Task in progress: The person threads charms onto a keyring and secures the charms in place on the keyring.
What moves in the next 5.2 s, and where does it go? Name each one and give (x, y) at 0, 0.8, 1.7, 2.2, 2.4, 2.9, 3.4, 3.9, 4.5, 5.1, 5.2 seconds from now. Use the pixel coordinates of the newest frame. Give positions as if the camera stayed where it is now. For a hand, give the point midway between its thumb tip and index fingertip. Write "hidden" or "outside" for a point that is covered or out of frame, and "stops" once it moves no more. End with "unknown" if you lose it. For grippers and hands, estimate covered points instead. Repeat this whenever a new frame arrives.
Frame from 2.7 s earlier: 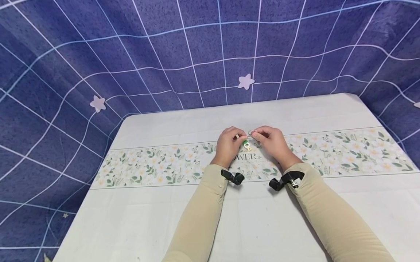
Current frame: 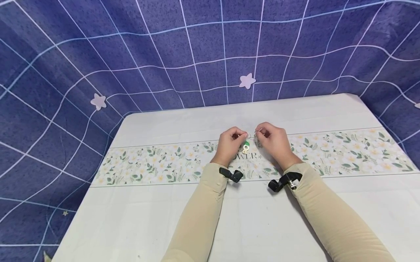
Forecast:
silver key on a ring: (257, 140) (257, 141) (256, 143) (256, 145) (257, 145) (256, 146) (256, 147) (256, 147) (257, 149) (256, 146) (256, 146)
left hand: (243, 135) (247, 139) (248, 141) stops

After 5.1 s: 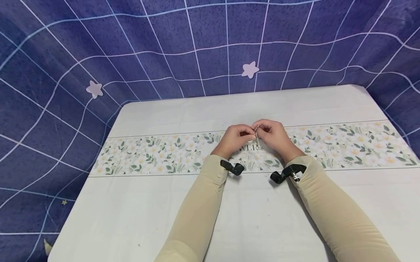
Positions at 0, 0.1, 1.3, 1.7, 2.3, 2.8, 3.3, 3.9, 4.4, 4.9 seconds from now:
silver key on a ring: (257, 138) (257, 138) (255, 137) (255, 136) (256, 135) (255, 128) (256, 128) (255, 129) stops
left hand: (251, 136) (251, 136) (248, 130) (248, 129) (249, 128) (246, 129) (245, 129) (246, 131) stops

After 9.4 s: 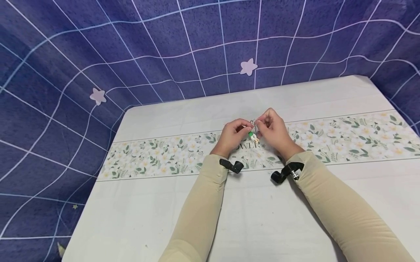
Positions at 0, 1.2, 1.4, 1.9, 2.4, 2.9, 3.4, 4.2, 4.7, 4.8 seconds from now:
right hand: (254, 121) (253, 122) (252, 123) (250, 124) (250, 126) stops

